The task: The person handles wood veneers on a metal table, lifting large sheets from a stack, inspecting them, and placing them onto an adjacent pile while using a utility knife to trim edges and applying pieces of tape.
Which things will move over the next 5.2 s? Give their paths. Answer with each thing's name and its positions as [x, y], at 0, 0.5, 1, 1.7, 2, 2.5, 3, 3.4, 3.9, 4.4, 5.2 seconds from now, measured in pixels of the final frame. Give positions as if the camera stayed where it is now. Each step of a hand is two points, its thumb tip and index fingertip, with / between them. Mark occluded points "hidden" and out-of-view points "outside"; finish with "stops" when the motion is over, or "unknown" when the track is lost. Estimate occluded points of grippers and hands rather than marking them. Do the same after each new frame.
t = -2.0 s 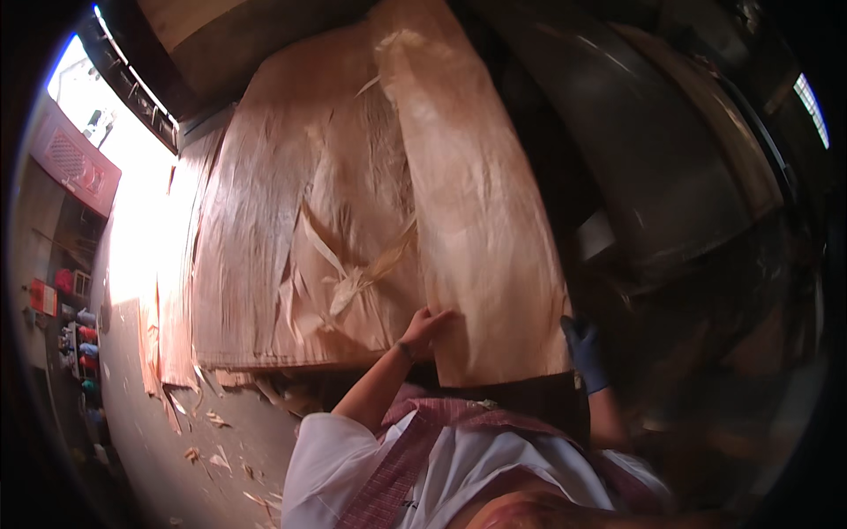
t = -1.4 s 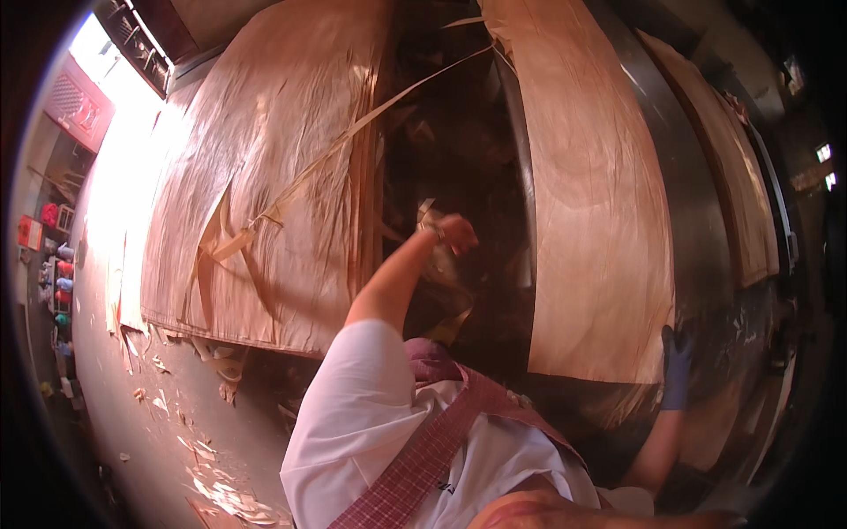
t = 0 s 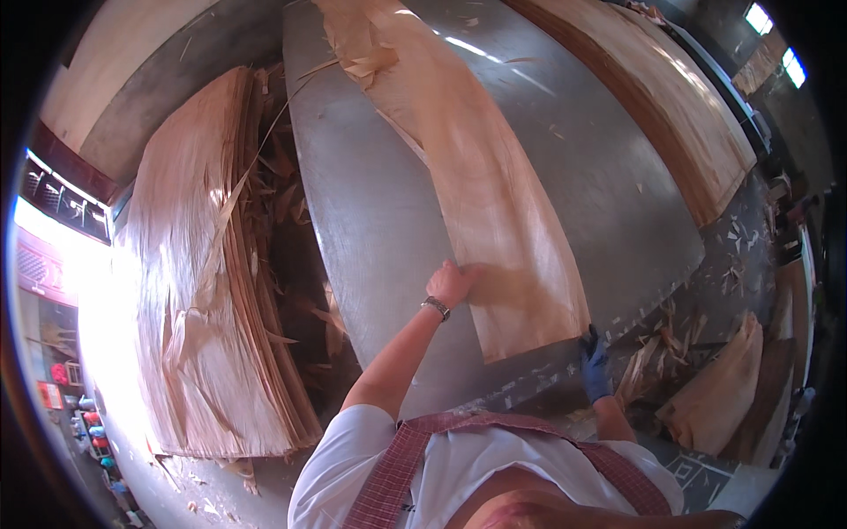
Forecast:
notched wood veneer sheet: [474, 165] [479, 167] [509, 160] [546, 139] [541, 137] [559, 127] [582, 129] [595, 130] [606, 134] [592, 129] [606, 145]
long bamboo stick: hidden [590, 335] [624, 311] [643, 283] [646, 273] [659, 266] [670, 260] [693, 253] [667, 218] [635, 183] [642, 181]
left hand: [475, 271]/[457, 277] [461, 284]/[442, 276] [505, 268]/[484, 254] [522, 242]/[493, 249] [515, 228]/[504, 238] [537, 219]/[528, 224] [567, 199]/[561, 203] [566, 206]/[560, 205] [560, 172]/[550, 180] [547, 194]/[540, 196] [558, 185]/[550, 187]
right hand: [582, 342]/[594, 327] [584, 351]/[590, 345] [617, 324]/[624, 321] [636, 301]/[634, 305] [636, 284]/[638, 283] [650, 272]/[649, 274] [663, 270]/[663, 270] [689, 279]/[695, 271] [665, 245]/[672, 241] [663, 246]/[667, 241] [664, 236]/[670, 226]

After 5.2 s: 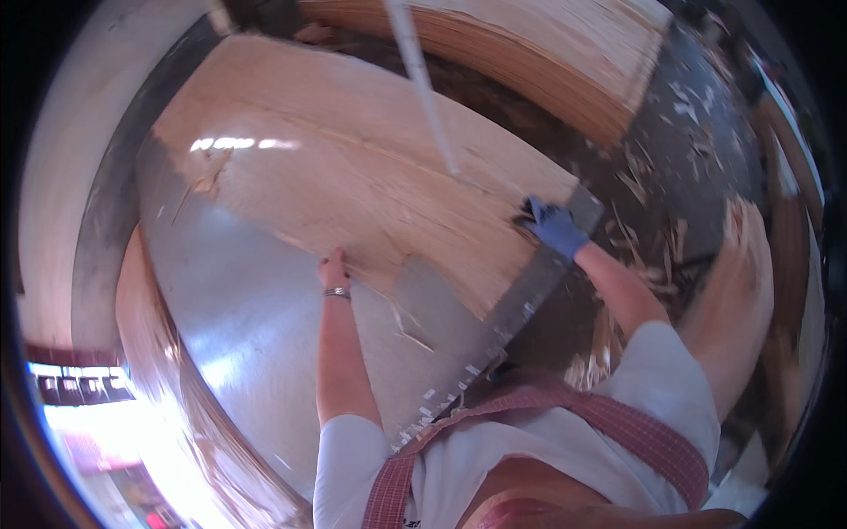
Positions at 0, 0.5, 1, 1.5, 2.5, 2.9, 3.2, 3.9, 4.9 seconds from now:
notched wood veneer sheet: [371, 165] [369, 170] [346, 173] [309, 104] stops
long bamboo stick: [443, 176] [449, 176] [375, 207] [247, 355] [246, 287] [268, 219] stops
small utility knife: [523, 220] [532, 223] hidden hidden hidden hidden [203, 417] [193, 427] [149, 255]
long thin veneer strip: hidden hidden [180, 358] [180, 358] [180, 358] [180, 358] [180, 358] [183, 386] [158, 307]
torn veneer scrap: hidden hidden hidden hidden [199, 459] [199, 459] [199, 459] [201, 466] [143, 379]
left hand: [342, 247]/[339, 251] [360, 264]/[358, 272] [403, 329]/[398, 325] [273, 414]/[288, 409] [266, 500]/[270, 497] [244, 496]/[248, 493] [232, 472]/[237, 470] [210, 456]/[209, 455] [151, 380]/[154, 379]
right hand: [519, 224]/[530, 201] [527, 223]/[539, 195] [476, 309]/[490, 299] [409, 468]/[416, 454] [282, 442]/[296, 439] [253, 387]/[257, 381] [205, 415]/[193, 406] [192, 428]/[195, 426] [152, 260]/[148, 252]

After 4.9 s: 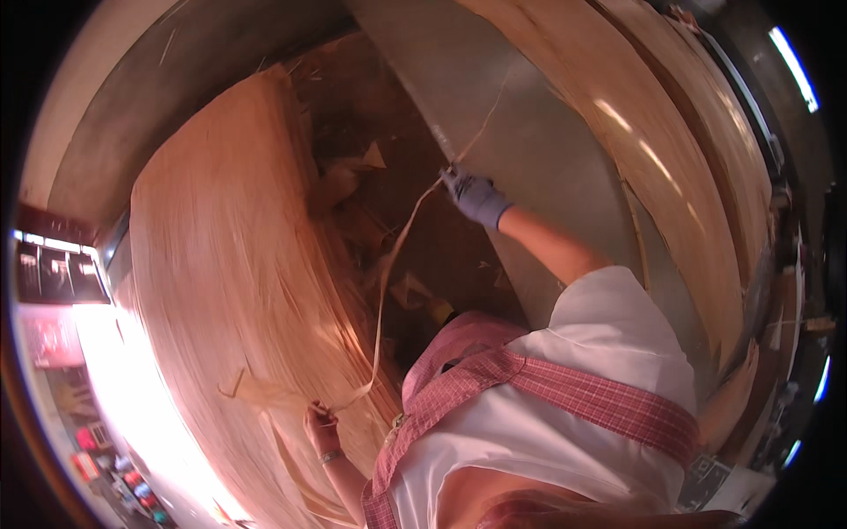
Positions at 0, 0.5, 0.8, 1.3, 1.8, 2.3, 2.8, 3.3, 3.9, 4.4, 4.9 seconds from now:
small utility knife: [447, 176] [462, 135] [452, 102] [417, 55] [389, 19] [248, 97] [237, 126] [181, 149] [201, 116] [236, 87] [207, 93]
long thin veneer strip: [386, 271] [423, 195] [396, 146] [402, 69] [355, 40] hidden hidden hidden hidden hidden hidden
torn veneer scrap: [267, 394] [226, 324] [267, 222] [365, 75] [313, 78] hidden hidden hidden hidden hidden hidden
large creased veneer sheet: [179, 304] [179, 304] [179, 304] [179, 304] [179, 304] [179, 304] [179, 304] [156, 208] [143, 195] [155, 176] [152, 182]
left hand: [310, 404]/[316, 401] [240, 309]/[248, 308] [273, 174]/[277, 180] [347, 85]/[344, 97] [300, 87]/[295, 86] [276, 111]/[274, 119] [281, 111]/[286, 117] [286, 110]/[289, 116] [192, 148]/[197, 145] [229, 117]/[232, 118] [223, 102]/[225, 105]
right hand: [456, 191]/[446, 169] [471, 133]/[468, 130] [454, 102]/[455, 100] [448, 65]/[445, 53] [389, 19]/[390, 14] [251, 96]/[249, 94] [239, 123]/[236, 126] [181, 144]/[181, 145] [199, 112]/[192, 118] [235, 85]/[232, 89] [205, 90]/[204, 90]

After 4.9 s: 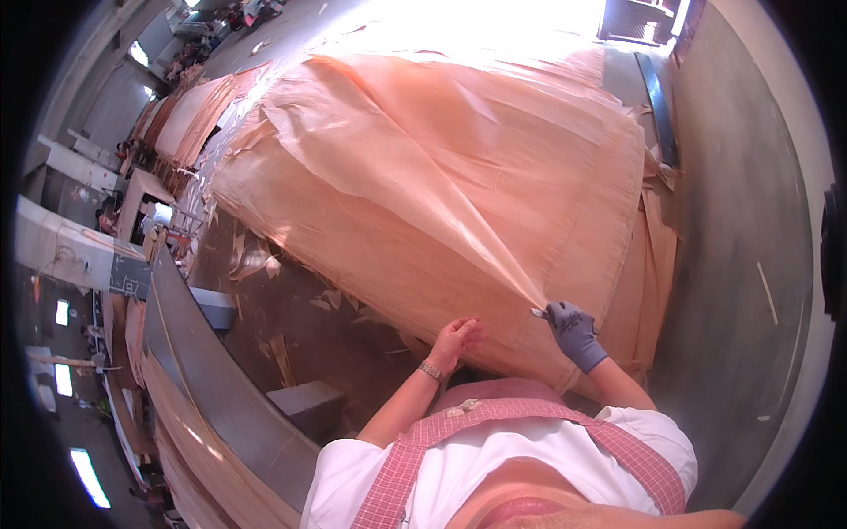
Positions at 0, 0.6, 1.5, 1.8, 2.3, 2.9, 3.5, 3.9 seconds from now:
small utility knife: [540, 313] [559, 360] [552, 369] [561, 372] [560, 365] [560, 357] hidden hidden
large creased veneer sheet: [443, 165] [438, 185] [449, 196] [461, 194] [466, 203] [445, 201] [310, 177] [106, 272]
left hand: [472, 321]/[477, 319] [428, 348]/[432, 348] [442, 353]/[443, 354] [471, 359]/[471, 358] [457, 361]/[456, 360] [423, 364]/[423, 363] [212, 287]/[216, 290] [100, 300]/[104, 295]
right hand: [549, 316]/[554, 314] [565, 368]/[566, 366] [559, 385]/[560, 385] [569, 389]/[569, 388] [598, 393]/[599, 383] [566, 368]/[564, 362] [419, 313]/[431, 309] [355, 266]/[364, 262]

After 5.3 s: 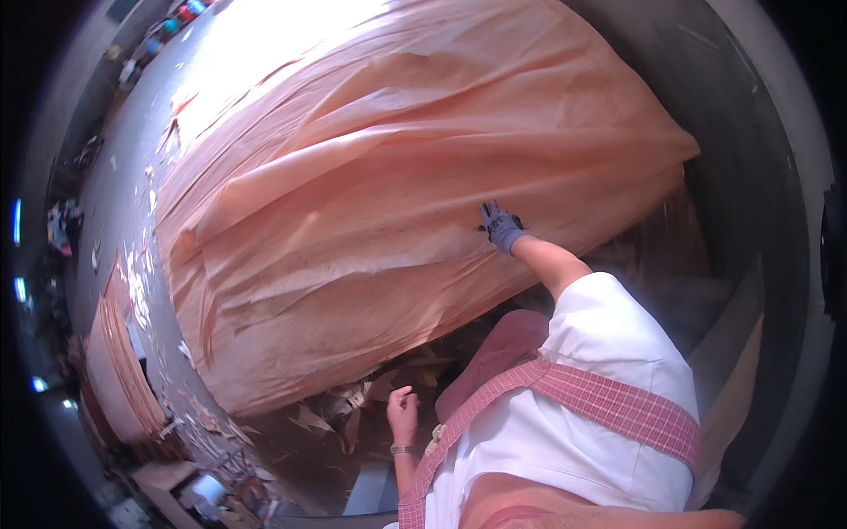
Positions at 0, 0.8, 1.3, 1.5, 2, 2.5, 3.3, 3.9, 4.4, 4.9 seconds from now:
small utility knife: [484, 226] [566, 253] [671, 189] [675, 179] [684, 151] [691, 122] [664, 45] hidden hidden hidden
large creased veneer sheet: [397, 145] [497, 125] [563, 128] [577, 124] [592, 96] [567, 82] [586, 103] [537, 142] [472, 16] [503, 64]
left hand: [415, 396]/[411, 390] [487, 245]/[485, 240] [563, 276]/[558, 273] [616, 261]/[610, 260] [690, 114]/[679, 107] [684, 124]/[680, 122] [751, 201]/[749, 204] unknown
right hand: [490, 230]/[485, 210] [567, 258]/[568, 253] [672, 185]/[677, 191] [683, 158]/[683, 166] [696, 156]/[698, 153] [690, 126]/[688, 119] [669, 47]/[662, 43] outside outside outside

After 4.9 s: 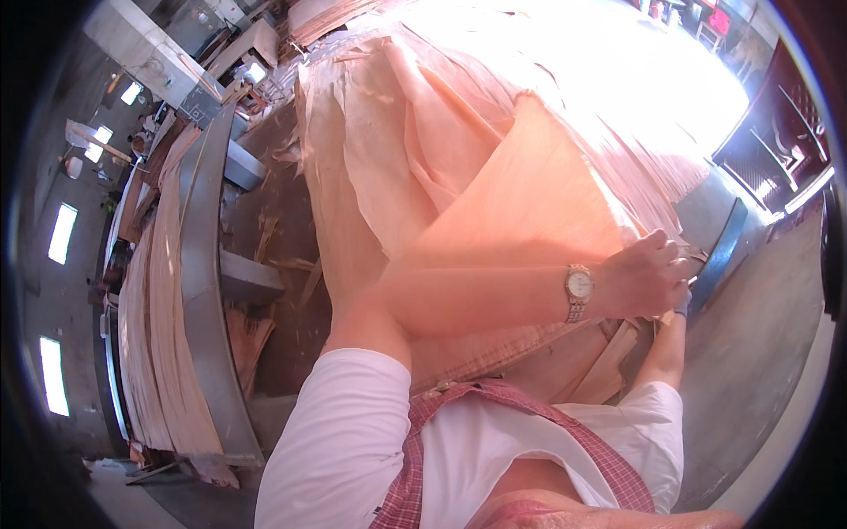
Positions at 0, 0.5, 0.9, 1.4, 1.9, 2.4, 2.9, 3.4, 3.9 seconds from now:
small utility knife: hidden [628, 296] [627, 303] [573, 242] [526, 237] [526, 240] [582, 218] hidden hidden
large creased veneer sheet: [463, 172] [454, 192] [469, 212] [452, 196] [440, 171] [437, 188] [462, 203] [452, 249] [380, 273]
left hand: [670, 291]/[668, 284] [597, 271]/[600, 266] [461, 303]/[471, 296] [442, 298]/[430, 256] [511, 226]/[514, 217] [505, 221]/[507, 217] [439, 208]/[441, 206] [252, 267]/[255, 271] [240, 320]/[247, 320]
right hand: [691, 279]/[691, 275] [606, 300]/[630, 262] [616, 304]/[642, 284] [571, 245]/[576, 237] [528, 238]/[530, 229] [531, 237]/[523, 224] [576, 220]/[573, 216] [699, 245]/[706, 258] [409, 339]/[418, 343]

